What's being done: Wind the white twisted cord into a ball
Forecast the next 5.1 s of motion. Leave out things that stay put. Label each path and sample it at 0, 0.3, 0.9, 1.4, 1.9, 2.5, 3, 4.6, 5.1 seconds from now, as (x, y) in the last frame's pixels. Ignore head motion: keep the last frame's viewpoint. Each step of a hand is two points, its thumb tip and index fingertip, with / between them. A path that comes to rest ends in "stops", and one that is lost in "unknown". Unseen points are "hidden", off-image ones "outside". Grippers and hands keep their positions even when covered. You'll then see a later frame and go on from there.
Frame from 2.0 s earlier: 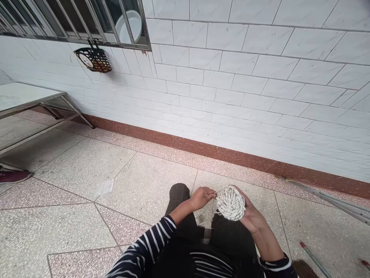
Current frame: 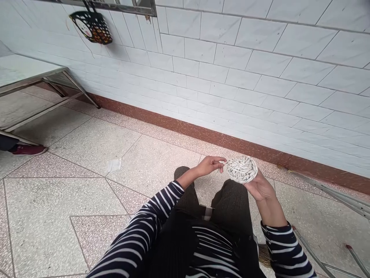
ball of white twisted cord: (242, 169) (247, 166) (230, 161) (238, 158) (250, 153) (232, 160) (248, 146) (262, 141) (289, 129)
left hand: (224, 165)/(226, 162) (222, 166)/(226, 163) (223, 167)/(227, 159) (224, 167)/(224, 173) (218, 178)/(218, 181) (228, 163)/(229, 162) (225, 174)/(222, 182) (220, 168)/(219, 173) (221, 137)/(221, 143)
right hand: (247, 176)/(245, 161) (252, 169)/(247, 158) (234, 165)/(231, 155) (243, 159)/(240, 150) (255, 156)/(253, 144) (236, 164)/(238, 153) unknown

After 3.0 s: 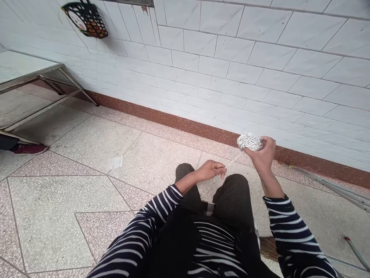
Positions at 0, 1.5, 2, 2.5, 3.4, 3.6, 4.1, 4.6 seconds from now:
ball of white twisted cord: (250, 142) (264, 137) (293, 125) (344, 137) (226, 168) (223, 174) (221, 183) (242, 179)
left hand: (227, 170)/(223, 178) (221, 164)/(221, 170) (222, 134)/(222, 140) (232, 112)/(232, 119) (221, 164)/(225, 160) (221, 173)/(224, 167) (215, 183)/(215, 188) (211, 177)/(213, 180)

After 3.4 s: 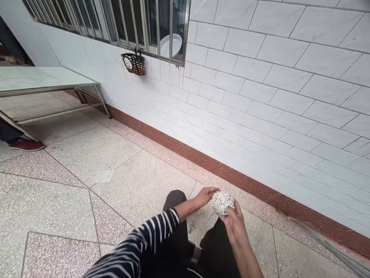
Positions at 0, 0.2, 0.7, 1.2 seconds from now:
ball of white twisted cord: (223, 203) (218, 209) (215, 221) (238, 220)
left hand: (217, 198)/(222, 194) (216, 208)/(220, 202) (209, 220)/(208, 226) (205, 213)/(206, 217)
right hand: (225, 206)/(230, 195) (223, 211)/(225, 202) (224, 224)/(220, 215) (246, 223)/(243, 208)

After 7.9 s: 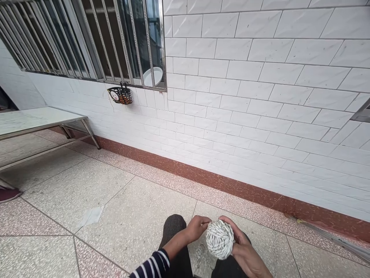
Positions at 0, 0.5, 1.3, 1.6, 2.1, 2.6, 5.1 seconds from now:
ball of white twisted cord: (220, 239) (239, 223) (281, 208) (287, 207) (231, 215) (255, 208) (315, 233)
left hand: (211, 225)/(211, 232) (213, 228)/(213, 233) (201, 206)/(203, 209) (201, 201)/(204, 199) (225, 221)/(225, 226) (207, 216)/(210, 221) (204, 134)/(204, 139)
right hand: (229, 247)/(224, 218) (246, 229)/(242, 205) (293, 210)/(288, 197) (295, 209)/(288, 193) (235, 215)/(233, 203) (263, 208)/(259, 197) (326, 236)/(314, 217)

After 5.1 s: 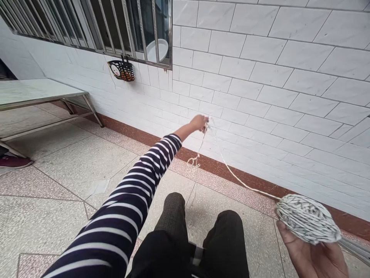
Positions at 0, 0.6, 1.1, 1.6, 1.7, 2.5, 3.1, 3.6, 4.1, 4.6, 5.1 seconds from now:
ball of white twisted cord: (307, 219) (292, 216) (241, 195) (232, 192) (237, 193) (276, 208) (236, 191) (251, 204) (237, 218) (262, 228) (246, 211)
left hand: (208, 119)/(208, 124) (225, 87)/(229, 92) (229, 158)/(226, 165) (228, 182)/(222, 184) (226, 183)/(222, 184) (194, 172)/(196, 174) (218, 199)/(218, 204) (221, 195)/(224, 194) (211, 197)/(211, 201) (197, 189)/(198, 191) (191, 169)/(192, 167)
right hand: (318, 223)/(310, 206) (302, 220)/(292, 204) (243, 205)/(244, 183) (236, 201)/(237, 182) (240, 201)/(241, 183) (288, 207)/(272, 184) (239, 192)/(238, 185) (254, 207)/(252, 193) (245, 223)/(244, 207) (271, 232)/(261, 209) (251, 212)/(253, 201)

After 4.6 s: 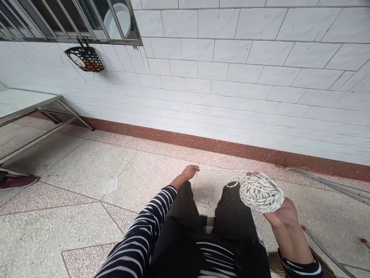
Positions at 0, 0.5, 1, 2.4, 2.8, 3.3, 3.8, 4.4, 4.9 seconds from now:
ball of white twisted cord: (261, 192) (246, 180) (234, 172) (236, 164) (234, 173) (222, 191) (232, 172) (218, 195) (240, 173)
left hand: (198, 170)/(199, 172) (189, 153)/(189, 151) (227, 174)/(228, 182) (231, 180)/(231, 183) (212, 183)/(210, 188) (214, 170)/(216, 176) (221, 184)/(220, 191) (215, 179)/(214, 183) (213, 189)/(211, 195)
right hand: (268, 196)/(258, 177) (249, 182)/(251, 171) (237, 174)/(241, 163) (238, 166)/(241, 158) (230, 173)/(238, 168) (224, 194)/(223, 182) (234, 178)/(238, 167) (221, 199)/(220, 187) (241, 181)/(243, 165)

